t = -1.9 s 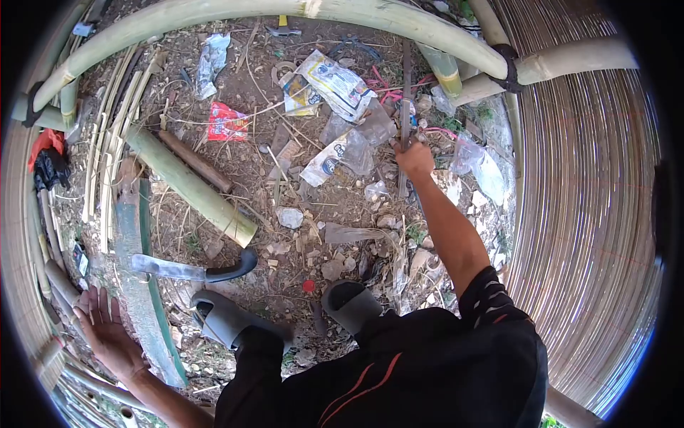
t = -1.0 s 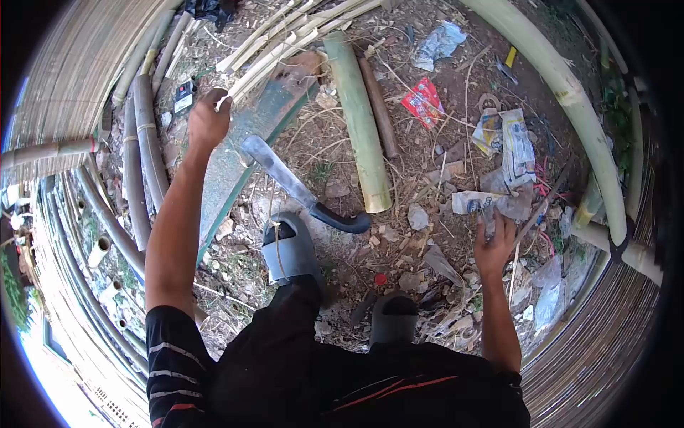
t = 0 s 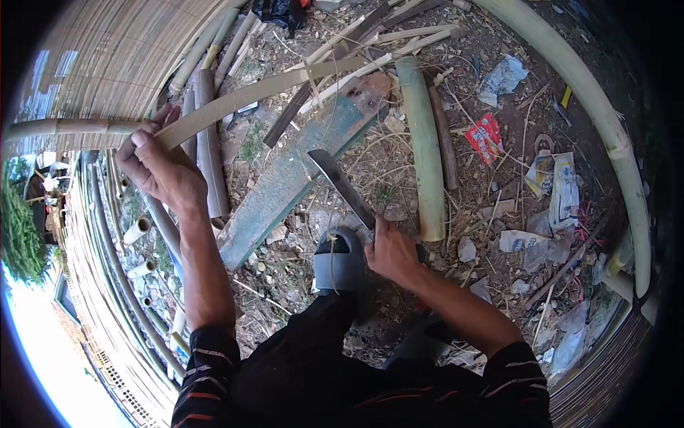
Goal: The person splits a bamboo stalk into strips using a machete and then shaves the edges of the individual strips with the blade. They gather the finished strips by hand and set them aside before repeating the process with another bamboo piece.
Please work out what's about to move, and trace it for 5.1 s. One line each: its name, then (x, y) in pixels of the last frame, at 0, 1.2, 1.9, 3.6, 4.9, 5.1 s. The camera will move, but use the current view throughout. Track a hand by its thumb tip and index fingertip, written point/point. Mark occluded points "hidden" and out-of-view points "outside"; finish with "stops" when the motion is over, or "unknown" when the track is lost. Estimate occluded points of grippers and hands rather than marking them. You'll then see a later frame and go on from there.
machete with black handle: (356, 201) (397, 122) (324, 226) (256, 220) (303, 180) (336, 159)
wide tan bamboo strip with dark back: (256, 91) (163, 216) (188, 216) hidden (243, 104) (232, 111)
right hand: (369, 245)/(381, 215) (420, 169)/(429, 157) (343, 250)/(351, 232) (282, 219)/(319, 215) (323, 187)/(349, 199) (344, 180)/(367, 192)

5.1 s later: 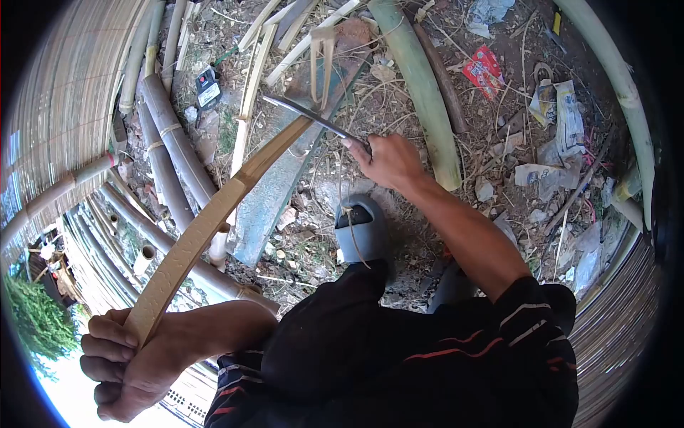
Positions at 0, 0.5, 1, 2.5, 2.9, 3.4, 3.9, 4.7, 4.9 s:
machete with black handle: (326, 124) (223, 237) (241, 210) (251, 259) (268, 227) (343, 125) (250, 246) (307, 177) (326, 148)
wide tan bamboo strip with dark back: (219, 209) (188, 243) (193, 224) (227, 234) (232, 237) (225, 229) (224, 221) (225, 207) (225, 204)
left hand: (90, 395)/(123, 382) outside/(105, 397) (105, 396)/(103, 363) (139, 386)/(168, 345) (138, 406)/(160, 380) (136, 408)/(157, 390) (125, 425)/(158, 403) (107, 395)/(142, 383) (103, 390)/(138, 378)
right hand: (348, 152)/(375, 156) (288, 264)/(328, 253) (277, 248)/(316, 244) (287, 285)/(338, 265) (319, 249)/(360, 241) (358, 151)/(384, 167) (291, 248)/(333, 240) (343, 179)/(370, 186) (355, 169)/(382, 175)

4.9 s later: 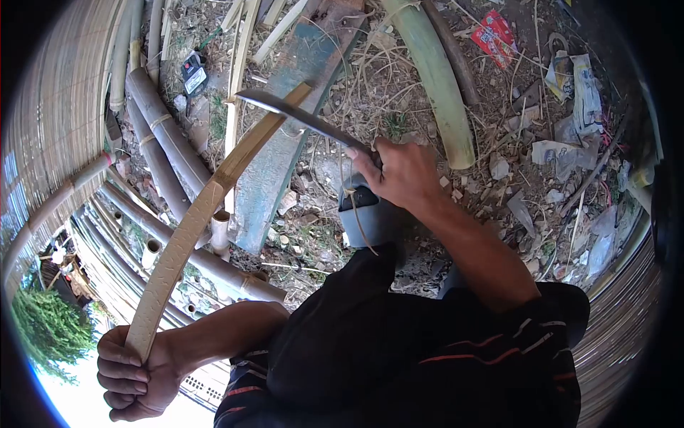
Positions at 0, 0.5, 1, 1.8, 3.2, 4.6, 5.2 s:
machete with black handle: (321, 126) (290, 145) (347, 126) (386, 109) (265, 255) (296, 159) (332, 141)
wide tan bamboo strip with dark back: (208, 200) (205, 208) (208, 208) (292, 146) (227, 316) (213, 234) (207, 237)
left hand: (105, 407)/(136, 392) (110, 404)/(140, 392) (126, 386)/(147, 371) (292, 166)/(266, 147) unknown
right hand: (354, 149)/(386, 153) (317, 180)/(351, 178) (368, 142)/(395, 147) (412, 131)/(429, 151) (322, 280)/(337, 266) (345, 185)/(351, 172) (374, 185)/(384, 168)

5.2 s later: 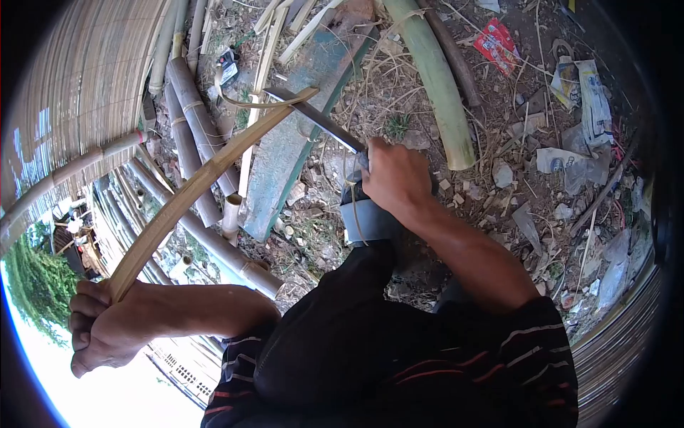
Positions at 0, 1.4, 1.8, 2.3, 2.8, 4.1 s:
machete with black handle: (331, 126) (251, 211) (249, 266) (287, 159) (333, 109) (273, 195)
wide tan bamboo strip with dark back: (205, 177) (195, 221) (226, 208) (228, 190) (217, 187) (214, 205)
left hand: (76, 367)/(88, 333) (103, 417)/(127, 380) outside/(155, 396) (114, 425)/(142, 389) (100, 412)/(122, 369) (135, 410)/(157, 395)
right hand: (367, 170)/(378, 156) (318, 224)/(330, 208) (323, 218)/(334, 203) (349, 173)/(356, 161) (368, 145)/(371, 143) (324, 225)/(340, 216)

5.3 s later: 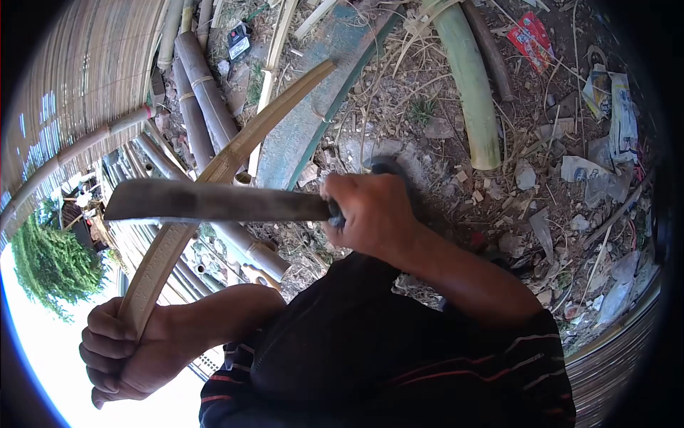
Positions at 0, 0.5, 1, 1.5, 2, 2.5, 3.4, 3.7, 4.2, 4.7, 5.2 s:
machete with black handle: (262, 204) (313, 130) (361, 89) (287, 123) (322, 99) (380, 74) (395, 76) stops
wide tan bamboo strip with dark back: (214, 177) (213, 168) (204, 163) (200, 159) (196, 152) (228, 192) (641, 234) (646, 216) (636, 210) stops
left hand: (88, 391)/(122, 375) (79, 375)/(107, 357) (94, 385)/(88, 341) (68, 352)/(89, 336) (60, 312)/(80, 306) (52, 339)/(70, 342) (276, 89)/(318, 73) (271, 112)/(301, 96) (283, 119)/(305, 103) (289, 117)/(312, 102) (297, 117)/(312, 102)
right hand: (327, 201)/(341, 189) (372, 145)/(388, 142) (394, 130)/(405, 130) (296, 174)/(347, 188) (346, 127)/(381, 152) (398, 137)/(423, 103) (594, 255)/(600, 258) (619, 220)/(622, 226) (608, 217)/(613, 221) (606, 223)/(609, 229) (603, 220)/(607, 228)

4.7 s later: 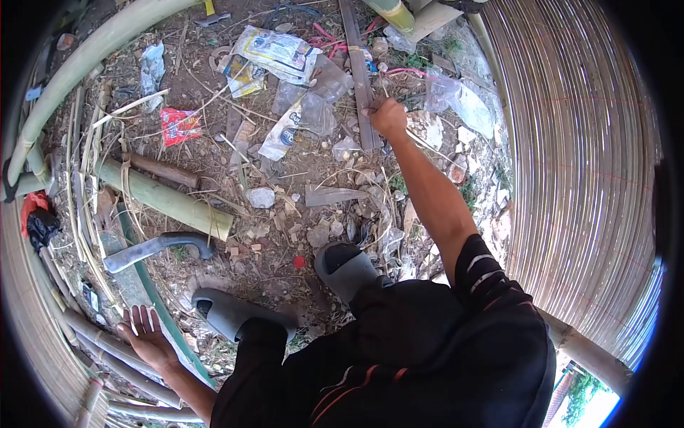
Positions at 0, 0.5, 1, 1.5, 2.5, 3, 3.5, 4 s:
machete with black handle: (158, 243) (158, 243) (158, 243) (153, 239) (177, 247) (179, 264) (198, 249) (138, 245)
wide tan bamboo strip with dark back: (359, 75) (358, 71) (318, 93) stops
pale forked bamboo strip: (82, 230) (82, 230) (82, 230) (109, 309) (132, 300) (142, 299) hidden hidden
dark gray split bamboo strip: (80, 210) (80, 210) (80, 210) (80, 210) (80, 210) (82, 209) (85, 299) (62, 340)
left hand: (118, 327)/(126, 309) (120, 324)/(127, 308) (115, 342)/(118, 339) (131, 328)/(129, 334) (96, 270)/(92, 287) (109, 264)/(105, 266) (62, 306)/(59, 301) unknown
right hand: (362, 113)/(374, 108) (355, 116)/(369, 112) (289, 128)/(295, 114) (183, 270)/(167, 260) (195, 270)/(163, 214) (197, 267)/(154, 260) (205, 283)/(210, 259) (156, 304)/(170, 287)

